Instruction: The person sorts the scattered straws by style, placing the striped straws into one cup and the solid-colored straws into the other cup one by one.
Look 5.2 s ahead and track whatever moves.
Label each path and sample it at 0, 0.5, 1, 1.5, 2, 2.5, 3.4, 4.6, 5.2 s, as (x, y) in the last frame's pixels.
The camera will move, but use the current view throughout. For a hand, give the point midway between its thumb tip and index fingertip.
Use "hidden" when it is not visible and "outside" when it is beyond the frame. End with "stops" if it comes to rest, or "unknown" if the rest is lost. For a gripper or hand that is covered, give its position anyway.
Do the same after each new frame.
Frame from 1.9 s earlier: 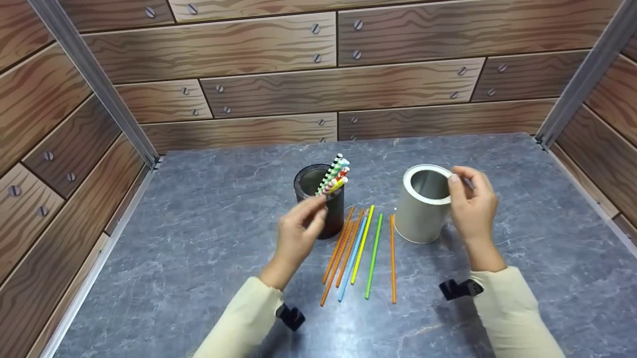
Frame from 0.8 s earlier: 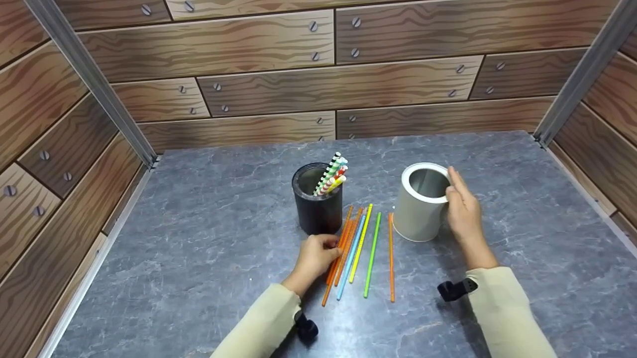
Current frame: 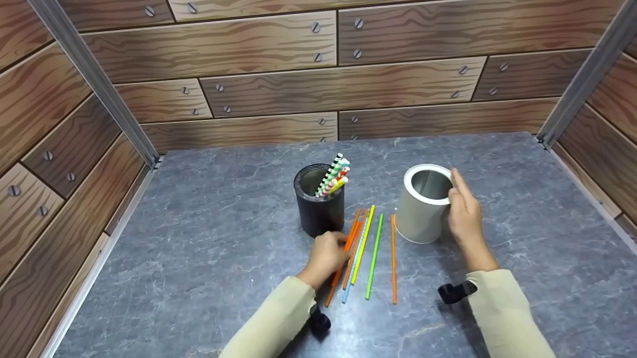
orange straw: (345, 247) (345, 246) (345, 245) (355, 238) (368, 214) (368, 203) (378, 156) (401, 161) (412, 170)
left hand: (356, 250) (354, 249) (356, 248) (364, 242) (375, 222) (378, 214) (391, 173) (414, 172) (423, 182)

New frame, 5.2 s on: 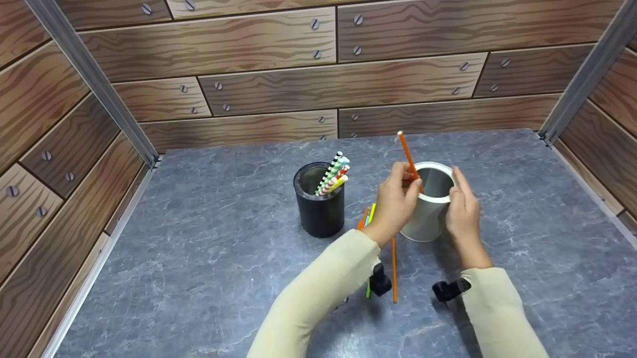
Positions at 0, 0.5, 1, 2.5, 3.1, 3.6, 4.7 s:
orange straw: (412, 168) (415, 177) (413, 183) stops
left hand: (424, 180) (424, 181) (417, 184) (367, 240) (371, 244) (375, 243) (374, 229)

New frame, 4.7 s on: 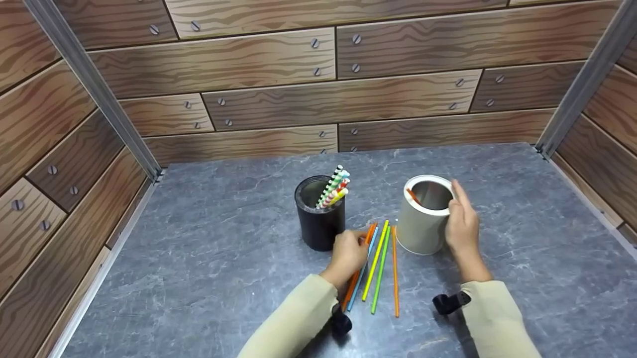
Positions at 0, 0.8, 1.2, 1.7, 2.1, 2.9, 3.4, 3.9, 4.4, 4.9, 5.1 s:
orange straw: (358, 268) (372, 246) (377, 232) (376, 211) (374, 198) (394, 196) (412, 200) stops
left hand: (375, 242) (382, 219) (380, 209) (369, 194) (360, 187) (387, 195) (395, 199) (394, 208) (385, 223) (373, 245) (369, 253)

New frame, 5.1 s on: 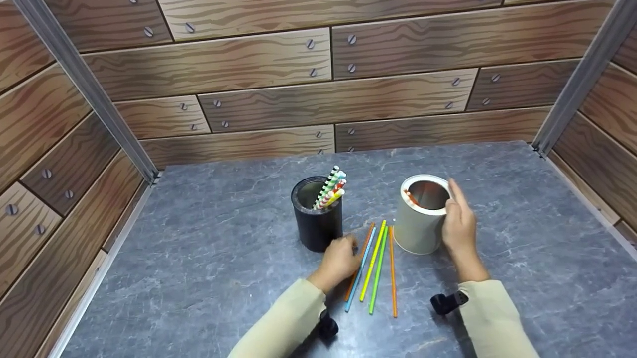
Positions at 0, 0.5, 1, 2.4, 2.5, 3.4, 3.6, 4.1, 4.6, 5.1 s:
orange straw: (359, 262) (360, 257) (360, 260) (366, 242) (368, 240) (371, 200) (372, 194) (382, 191) (389, 194) (431, 204)
left hand: (366, 254) (363, 260) (366, 262) (372, 242) (372, 239) (377, 206) (380, 199) (391, 197) (400, 201) (400, 204)

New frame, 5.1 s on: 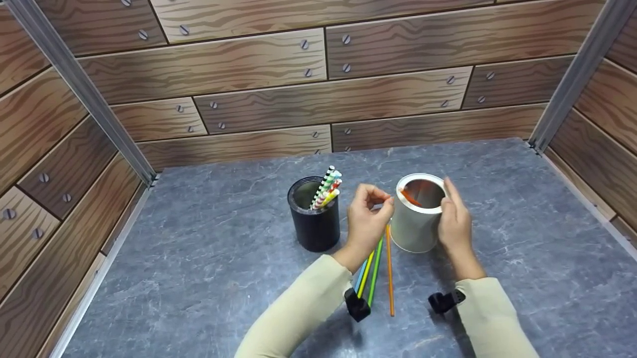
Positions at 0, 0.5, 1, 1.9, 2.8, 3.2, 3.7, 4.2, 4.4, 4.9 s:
left hand: (395, 203) (390, 207) (381, 214) (378, 234) (373, 255) (370, 257) (370, 255) (375, 257) (373, 255) (370, 250)

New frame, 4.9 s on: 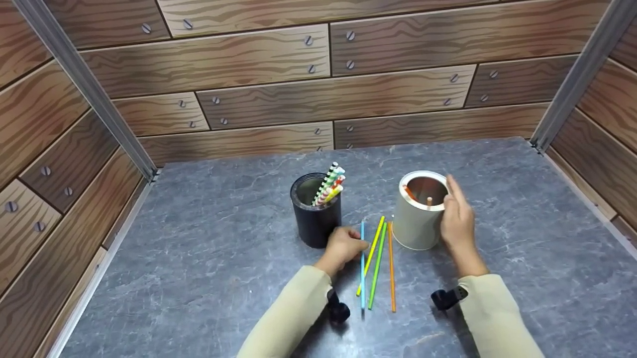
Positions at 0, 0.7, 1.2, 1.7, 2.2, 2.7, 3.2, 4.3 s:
blue straw: (362, 266) (373, 249) (374, 232) (376, 213) (370, 184) (379, 181) (386, 187) (436, 202)
left hand: (372, 246) (380, 229) (379, 214) (374, 202) (366, 182) (375, 183) (384, 189) (385, 201)

